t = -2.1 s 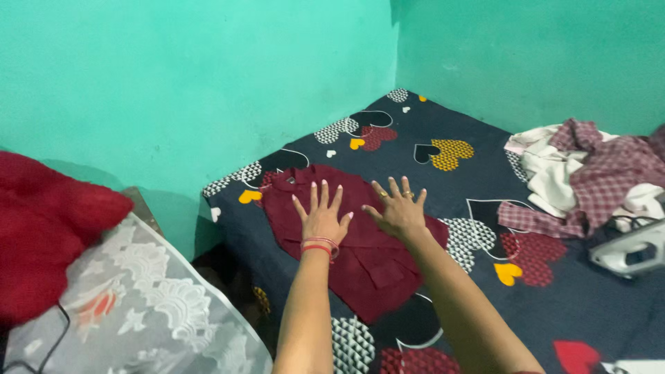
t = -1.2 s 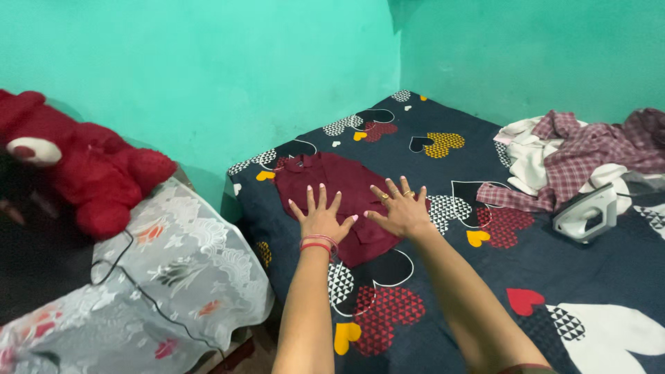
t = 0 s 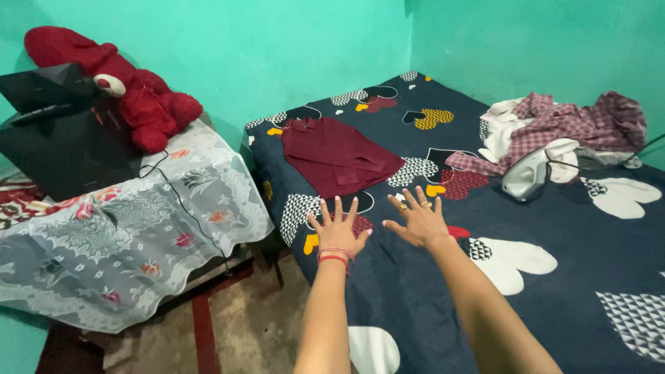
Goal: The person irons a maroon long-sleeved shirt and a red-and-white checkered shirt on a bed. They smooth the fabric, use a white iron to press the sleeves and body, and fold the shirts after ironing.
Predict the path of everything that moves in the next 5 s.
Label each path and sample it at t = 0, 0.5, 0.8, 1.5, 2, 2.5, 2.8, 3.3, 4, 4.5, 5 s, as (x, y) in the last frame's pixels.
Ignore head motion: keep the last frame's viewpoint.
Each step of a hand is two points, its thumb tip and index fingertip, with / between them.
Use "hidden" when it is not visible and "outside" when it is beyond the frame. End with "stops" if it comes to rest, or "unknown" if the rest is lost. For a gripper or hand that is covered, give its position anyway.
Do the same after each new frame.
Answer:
red-and-white checkered shirt: (561, 130) (561, 130) (561, 130) (561, 130) (561, 130) (561, 130) (561, 130) (561, 130) (561, 130) (574, 141) (633, 66)
left hand: (369, 235)/(355, 199) (434, 285)/(416, 245) (474, 292)/(455, 253) (546, 282)/(524, 250) (636, 248)/(613, 220) (611, 217)/(594, 193) (597, 207)/(582, 183) (608, 178)/(586, 162) (580, 155)/(556, 150) (576, 151)/(552, 145) (642, 89)/(621, 68)
right hand: (384, 227)/(390, 196) (457, 282)/(459, 245) (510, 288)/(504, 252) (586, 280)/(574, 247) (657, 245)/(640, 220) (645, 213)/(631, 192) (630, 194)/(620, 177) (618, 162)/(609, 151) (579, 142)/(588, 122) (579, 135)/(579, 131) outside

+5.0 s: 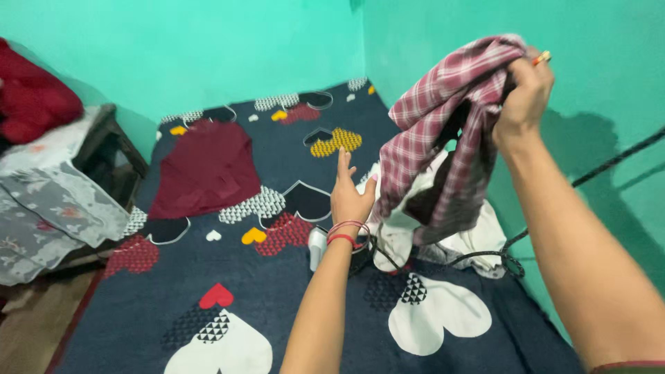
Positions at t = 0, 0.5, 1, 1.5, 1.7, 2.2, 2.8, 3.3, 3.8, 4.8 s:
red-and-white checkered shirt: (452, 130) (389, 276) (268, 341) (148, 292) (118, 293) (130, 300) (116, 283) (150, 304) (162, 313) (140, 330)
left hand: (373, 180)/(338, 146) (349, 256)/(302, 172) (84, 240)/(88, 216) (3, 229)/outside (31, 225)/(10, 214) outside outside (135, 373)/(139, 347) outside/(166, 372) outside/(189, 356)

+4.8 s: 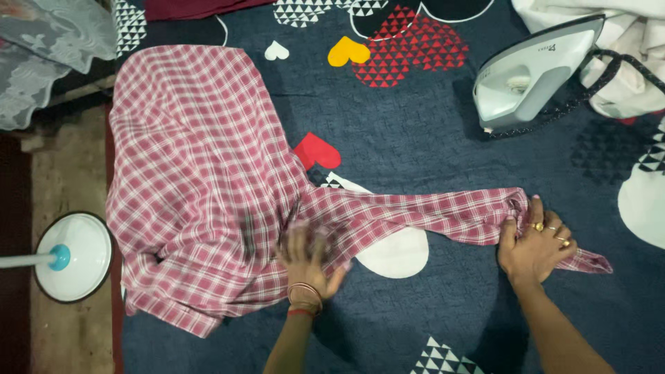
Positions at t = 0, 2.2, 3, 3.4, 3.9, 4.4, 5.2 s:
white electric iron: (532, 77) (532, 77) (557, 86) (495, 265) (408, 226) (370, 256) (384, 217)
left hand: (347, 264)/(323, 231) (343, 232)/(335, 202) (348, 227)/(333, 198) (335, 231)/(323, 202) (312, 246)/(300, 218) stops
right hand: (508, 222)/(536, 204) (573, 185)/(606, 185) (548, 91)/(573, 73) (481, 227)/(501, 223) (398, 205)/(423, 197) (357, 243)/(385, 232) (378, 194)/(410, 186)

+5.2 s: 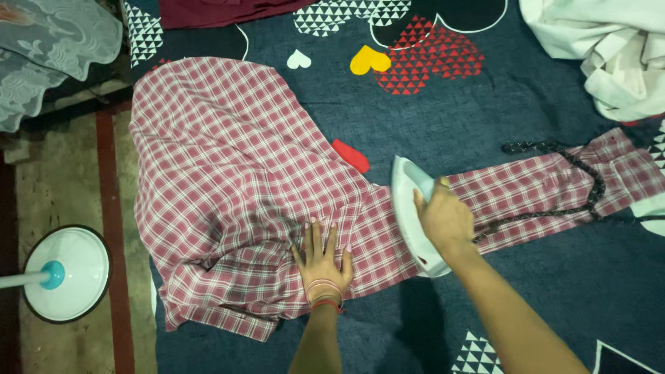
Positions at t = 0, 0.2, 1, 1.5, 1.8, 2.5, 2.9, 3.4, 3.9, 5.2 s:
white electric iron: (418, 215) (448, 244) (484, 233) (516, 222) (518, 195) (574, 222) (565, 179) (542, 186) (482, 214) (393, 226)
left hand: (347, 250)/(333, 223) (347, 249)/(333, 223) (422, 223)/(406, 201) (443, 212)/(421, 192) (444, 211)/(425, 191) (443, 211)/(423, 189) (442, 211)/(421, 190) (440, 209)/(419, 187) (385, 229)/(372, 201) (363, 241)/(356, 216)
right hand: (417, 193)/(445, 185) (444, 222)/(472, 219) (500, 214)/(524, 210) (542, 202)/(569, 202) (546, 171)/(573, 172) (607, 197)/(640, 198) (597, 155)/(633, 154) (571, 156)/(600, 155) (500, 198)/(521, 191) (385, 208)/(411, 198)

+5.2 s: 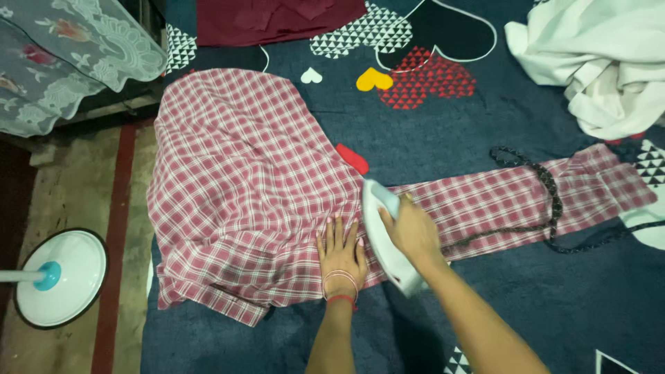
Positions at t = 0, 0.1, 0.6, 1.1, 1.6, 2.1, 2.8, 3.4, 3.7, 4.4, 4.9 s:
white electric iron: (390, 235) (384, 225) (434, 215) (485, 211) (533, 216) (559, 214) (526, 212) (493, 253) (446, 205) (384, 248) (442, 160)
left hand: (359, 242)/(353, 219) (358, 242)/(353, 220) (358, 243)/(352, 221) (359, 244)/(352, 223) (356, 250)/(350, 227) (422, 231)/(412, 208) (431, 228)/(419, 205) (364, 268)/(348, 242) (363, 266)/(347, 241) (354, 269)/(346, 245) (356, 271)/(345, 250)
right hand: (380, 207)/(405, 201) (378, 206)/(402, 198) (429, 192)/(458, 185) (480, 184)/(509, 182) (533, 197)/(562, 192) (559, 196)/(594, 198) (514, 205)/(538, 210) (475, 242)/(496, 233) (435, 191)/(458, 182) (378, 242)/(397, 223) (433, 146)/(462, 126)

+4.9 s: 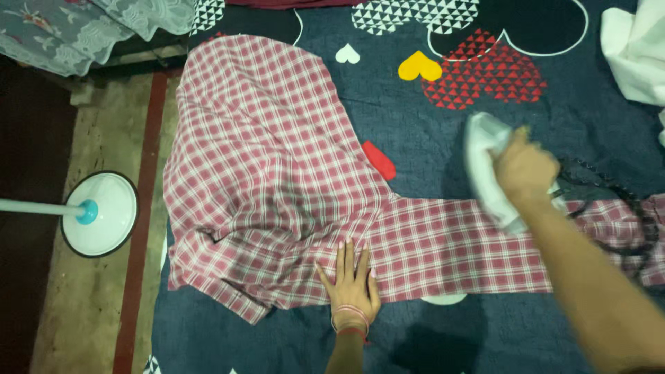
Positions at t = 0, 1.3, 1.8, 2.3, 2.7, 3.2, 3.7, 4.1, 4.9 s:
red-and-white checkered shirt: (291, 192) (291, 192) (291, 192) (291, 192) (308, 184) outside (547, 331) hidden (445, 114)
white electric iron: (495, 171) (568, 86) stops
left hand: (371, 276)/(364, 250) (381, 269)/(365, 236) (331, 302)/(330, 257) (336, 301)/(330, 262) (359, 288)/(329, 237) unknown
right hand: (487, 151)/(529, 131) (403, 280)/(408, 252) (400, 311)/(399, 291) (376, 289)/(403, 243) (453, 227)/(451, 228) unknown

